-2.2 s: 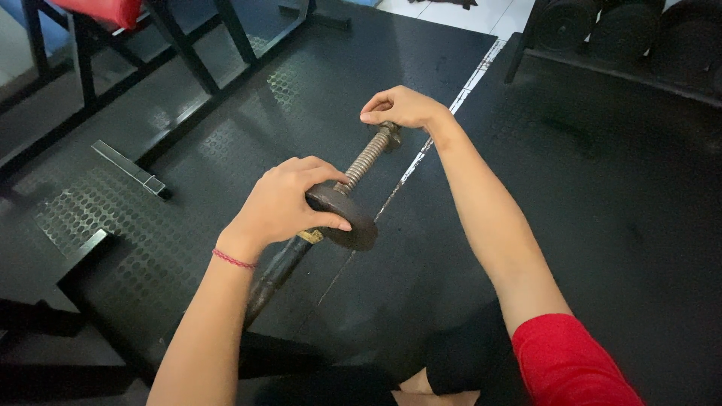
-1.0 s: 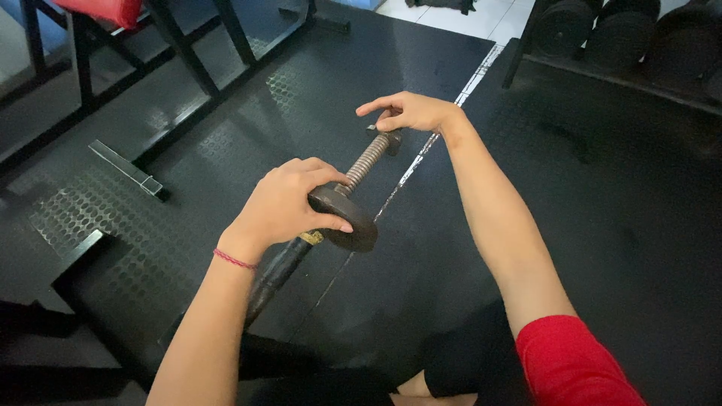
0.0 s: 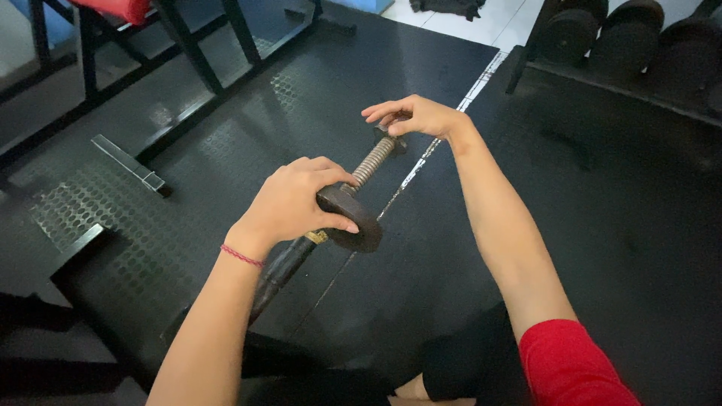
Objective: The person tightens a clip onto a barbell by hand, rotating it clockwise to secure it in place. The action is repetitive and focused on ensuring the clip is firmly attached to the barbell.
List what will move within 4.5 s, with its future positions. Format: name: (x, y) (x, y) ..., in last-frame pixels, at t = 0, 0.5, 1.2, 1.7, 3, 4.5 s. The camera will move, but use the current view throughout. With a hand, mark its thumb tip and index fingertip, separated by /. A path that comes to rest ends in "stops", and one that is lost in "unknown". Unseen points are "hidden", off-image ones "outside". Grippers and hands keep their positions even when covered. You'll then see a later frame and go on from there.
right hand: (383, 136)/(367, 119) (380, 135)/(370, 127) (390, 144)/(374, 124) (379, 130)/(368, 123) (372, 122)/(376, 130) (392, 136)/(381, 124)

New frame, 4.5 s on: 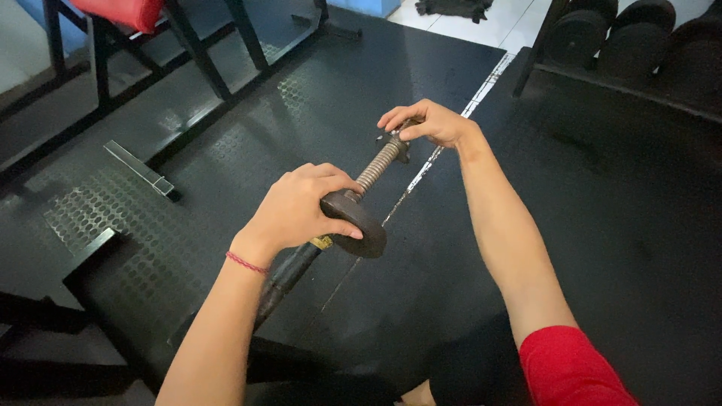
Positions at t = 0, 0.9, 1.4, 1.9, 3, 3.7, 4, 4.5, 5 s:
right hand: (397, 142)/(386, 130) (390, 133)/(382, 126) (404, 141)/(384, 125) (399, 136)/(380, 124) (385, 135)/(375, 134) (382, 132)/(384, 139) (392, 134)/(380, 136) (399, 150)/(381, 133) (398, 144)/(387, 124)

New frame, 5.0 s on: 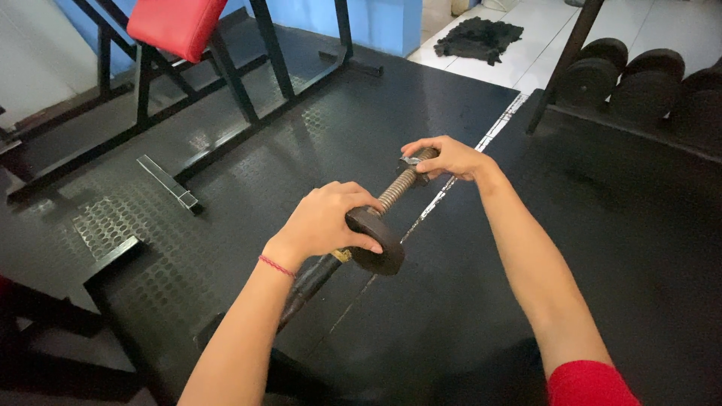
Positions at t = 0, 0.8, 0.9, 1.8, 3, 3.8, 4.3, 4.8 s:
right hand: (413, 173)/(403, 154) (410, 167)/(393, 153) (410, 166)/(391, 155) (411, 161)/(394, 162) (408, 162)/(391, 165) (409, 160)/(393, 165) (411, 161)/(396, 164) (408, 157)/(393, 158)

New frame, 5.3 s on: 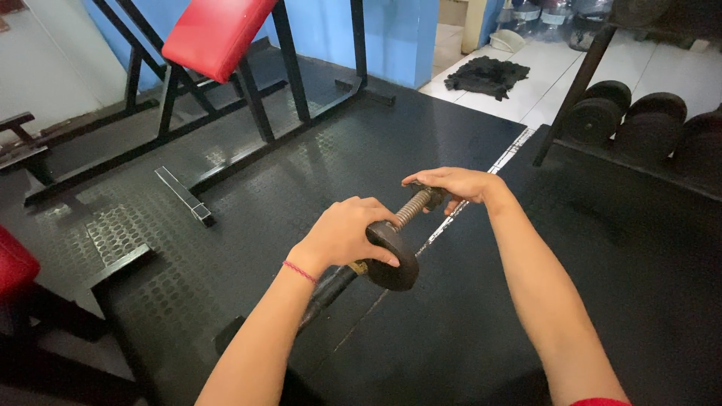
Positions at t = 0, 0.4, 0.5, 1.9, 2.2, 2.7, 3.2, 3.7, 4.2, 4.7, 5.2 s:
right hand: (417, 177)/(404, 180) (417, 179)/(403, 181) (418, 179)/(404, 182) (422, 202)/(403, 180) (422, 198)/(404, 179) (410, 188)/(402, 185) (428, 187)/(416, 179) (430, 190)/(418, 177) (430, 203)/(416, 178) (422, 192)/(410, 177) (416, 182)/(408, 184)

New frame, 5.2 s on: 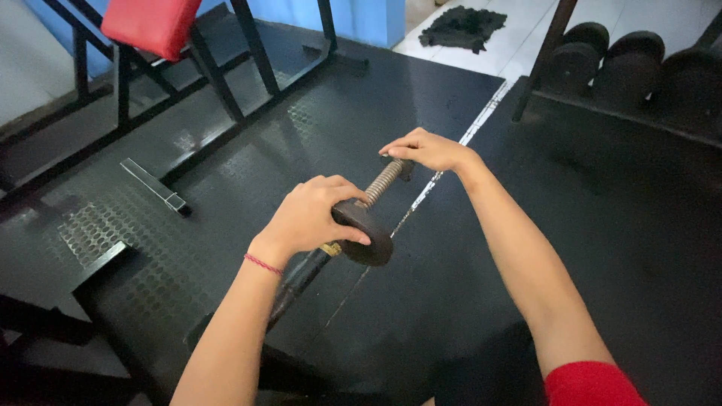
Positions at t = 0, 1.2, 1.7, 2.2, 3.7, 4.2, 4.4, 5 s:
right hand: (386, 152)/(379, 155) (376, 145)/(378, 154) (388, 166)/(372, 146) (398, 173)/(378, 147) (396, 173)/(376, 147) (387, 151)/(378, 149) stops

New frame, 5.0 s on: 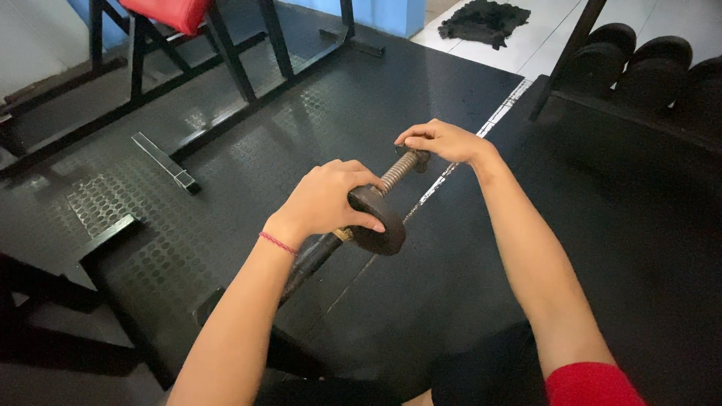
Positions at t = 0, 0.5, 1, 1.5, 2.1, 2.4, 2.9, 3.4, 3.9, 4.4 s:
right hand: (406, 145)/(397, 145) (404, 143)/(396, 146) (403, 139)/(396, 145) (401, 135)/(401, 148) (411, 158)/(396, 135) (410, 153)/(395, 135) (403, 143)/(395, 142) (402, 137)/(398, 147) (407, 165)/(394, 140) (403, 146)/(394, 132)

